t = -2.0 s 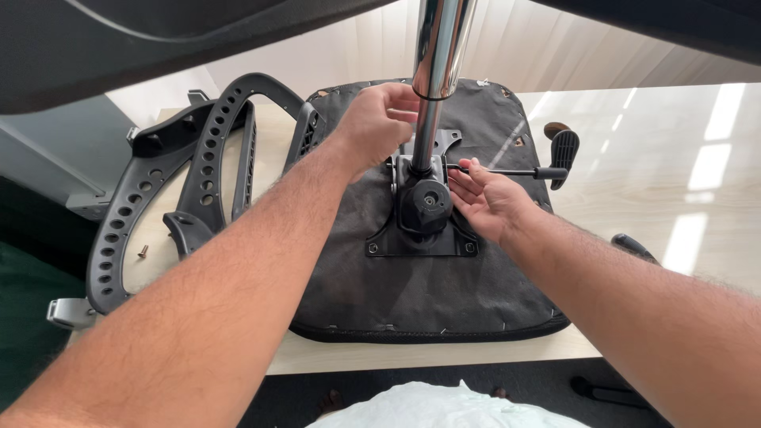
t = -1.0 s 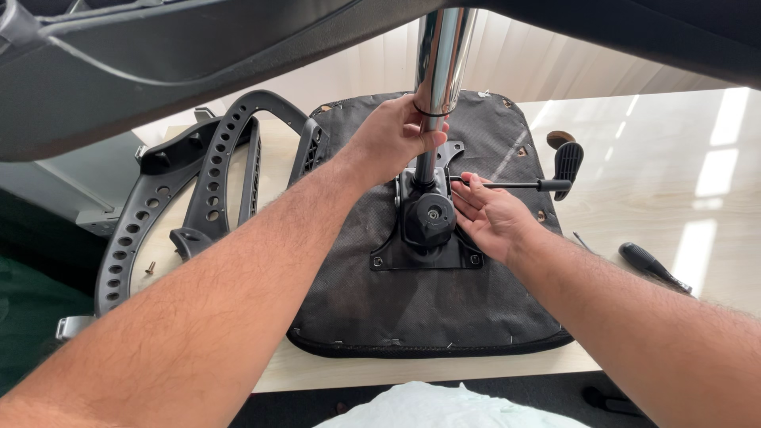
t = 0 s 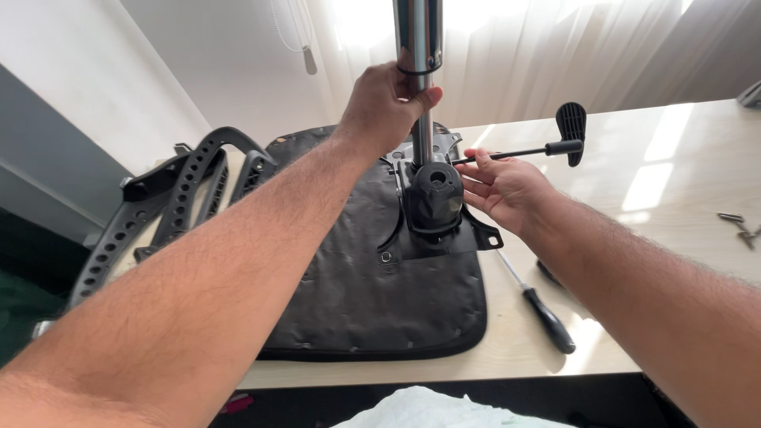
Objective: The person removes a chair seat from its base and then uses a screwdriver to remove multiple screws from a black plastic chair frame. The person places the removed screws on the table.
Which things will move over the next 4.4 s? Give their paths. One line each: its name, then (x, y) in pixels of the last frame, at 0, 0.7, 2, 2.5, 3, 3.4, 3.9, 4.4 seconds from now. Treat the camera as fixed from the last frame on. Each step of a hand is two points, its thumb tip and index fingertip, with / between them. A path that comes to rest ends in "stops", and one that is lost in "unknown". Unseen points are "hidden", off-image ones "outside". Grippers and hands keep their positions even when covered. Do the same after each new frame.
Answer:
wheeled chair base with chrome column and mounting plate: (420, 59) (583, 37) (639, 100) (641, 109) (636, 115) (629, 115) (638, 123) (638, 123)
left hand: (441, 90)/(428, 93) (615, 65)/(585, 71) (675, 119)/(658, 123) (675, 129)/(658, 130) (662, 135)/(651, 131) (658, 150)/(643, 123) (535, 191)/(520, 182) (390, 275)/(382, 264)
right hand: (484, 152)/(468, 157) (629, 126)/(602, 136) (676, 161)/(652, 164) (676, 168)/(651, 173) (671, 176)/(645, 176) (666, 174)/(647, 181) (690, 186)/(682, 182) (575, 204)/(582, 195)

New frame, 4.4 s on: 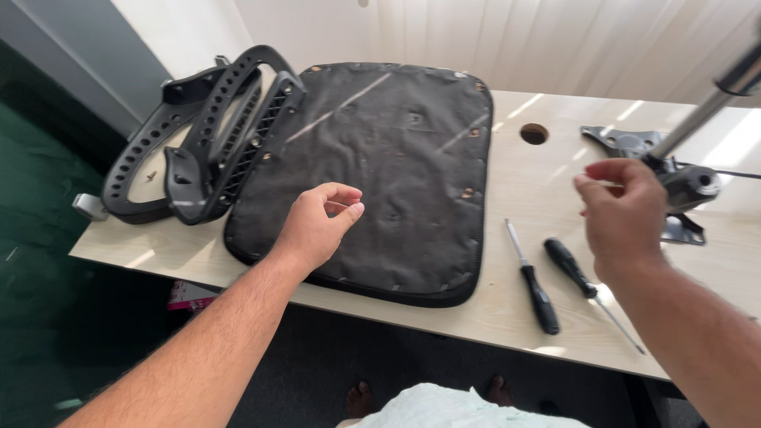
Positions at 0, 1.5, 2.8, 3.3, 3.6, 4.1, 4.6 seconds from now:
black chair seat cushion: (375, 172) (375, 172) (374, 164) (386, 169) (389, 167) (436, 166) (553, 175)
black plastic armrest frame with holes: (208, 125) (208, 125) (208, 125) (196, 108) stops
left hand: (361, 208)/(359, 197) (341, 244)/(331, 204) (294, 221)/(270, 185) (263, 180)/(235, 145) (251, 192)/(248, 151) (234, 189)/(255, 156) (239, 186)/(256, 160)
right hand: (577, 176)/(589, 168) (398, 236)/(411, 191) (486, 223)/(521, 250) (479, 219)/(493, 238) (481, 212)/(496, 226) (545, 208)/(549, 224) (669, 232)/(673, 267)

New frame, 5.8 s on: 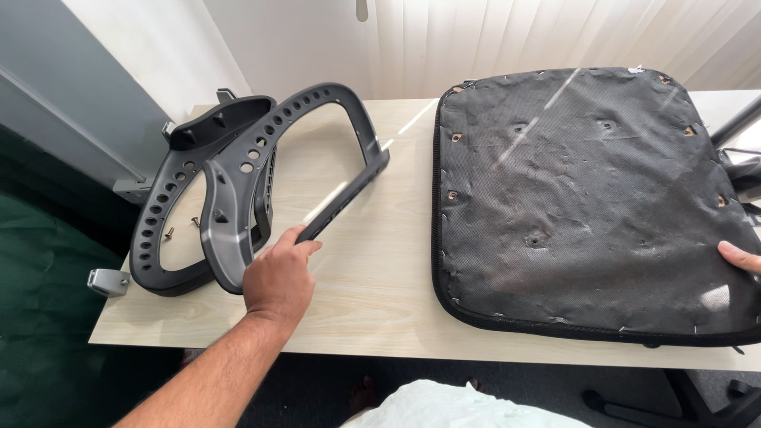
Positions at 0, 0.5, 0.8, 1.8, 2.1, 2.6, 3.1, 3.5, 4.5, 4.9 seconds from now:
black chair seat cushion: (585, 196) (590, 204) (592, 209) (589, 207) (589, 207) (594, 210) (584, 207) (582, 167) (494, 54) outside
black plastic armrest frame with holes: (252, 157) (302, 166) (318, 183) (346, 185) (362, 186) (543, 100) stops
left hand: (298, 258)/(316, 247) (326, 250)/(347, 238) (328, 272)/(350, 260) (331, 280)/(349, 268) (344, 283)/(355, 268) (470, 281)/(446, 269) (491, 262)/(452, 242) (485, 218)/(438, 190) (307, 99)/(303, 104) outside
right hand: (694, 240)/(699, 264) (702, 250)/(706, 279) (707, 266)/(712, 288) (712, 334)/(730, 341) (741, 343)/(757, 331) outside/(752, 316) outside/(756, 281) outside/(754, 264) outside outside

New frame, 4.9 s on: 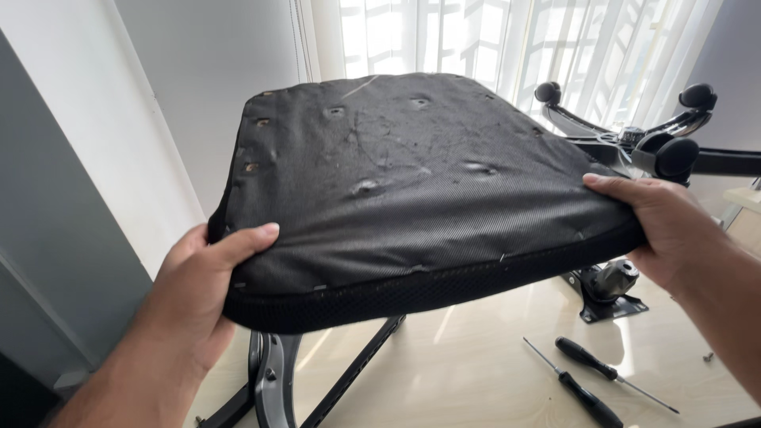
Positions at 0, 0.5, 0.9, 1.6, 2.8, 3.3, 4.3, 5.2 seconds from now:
black chair seat cushion: (410, 178) (549, 67) (618, 73) (642, 73) (656, 101) (624, 107) hidden hidden
black plastic armrest frame with holes: (276, 357) (276, 357) (276, 357) (276, 357) (276, 357) (276, 357) (276, 357) (263, 339)
black-handled screwdriver: (571, 384) (571, 384) (571, 384) (571, 384) (571, 384) (571, 384) (571, 384) (435, 355)
left hand: (269, 226)/(271, 222) (395, 71)/(379, 91) (465, 67)/(449, 89) (503, 66)/(475, 87) (491, 63)/(479, 87) (469, 83)/(464, 127) (413, 357)/(418, 371) (326, 370)/(296, 361)
right hand: (595, 177)/(596, 187) (746, 73)/(742, 115) outside outside outside outside (550, 390)/(555, 361) (448, 378)/(449, 369)

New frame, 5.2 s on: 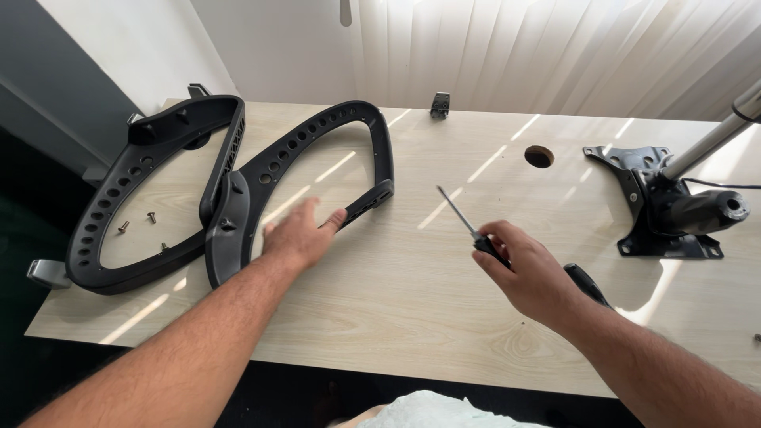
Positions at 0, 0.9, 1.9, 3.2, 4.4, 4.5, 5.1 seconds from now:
black plastic armrest frame with holes: (271, 170) (329, 195) (293, 180) (273, 184) (292, 175) stops
black-handled screwdriver: (483, 243) (382, 198) (365, 208) (274, 251) (191, 231) (188, 230) (181, 229)
left hand: (343, 215)/(312, 198) (409, 307)/(388, 278) (288, 252)/(290, 288) (292, 270)/(303, 252) (315, 242)/(323, 254) stops
right hand: (476, 255)/(479, 245) (433, 252)/(435, 233) (434, 257)/(442, 240) (347, 293)/(363, 282) (318, 273)/(328, 252) (318, 271)/(327, 250) (321, 269)/(319, 257)

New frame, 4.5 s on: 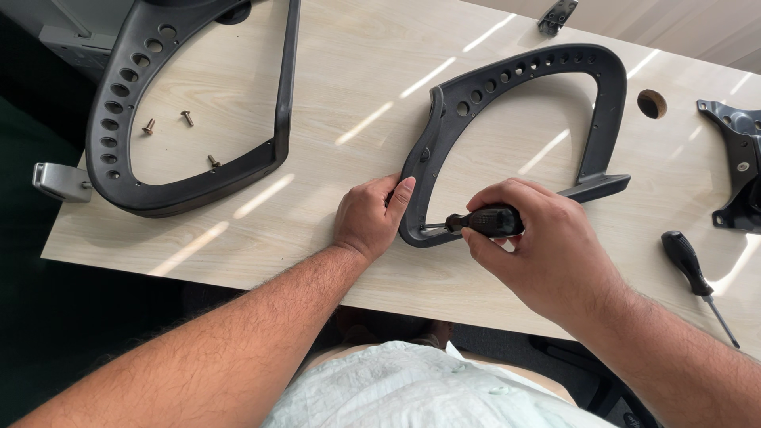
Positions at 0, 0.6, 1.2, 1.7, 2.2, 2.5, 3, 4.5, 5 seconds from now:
black-handled screwdriver: (472, 222) (462, 216) (460, 204) (453, 195) (453, 201) (470, 193) (491, 138) (471, 154) (465, 158)
right hand: (464, 234)/(473, 208) (466, 231)/(457, 214) (476, 207)/(483, 197) (486, 204)/(472, 189) (465, 194)/(491, 188) (484, 192)/(481, 172) (501, 134)/(511, 121) (479, 163)/(482, 141) (472, 174)/(481, 156)

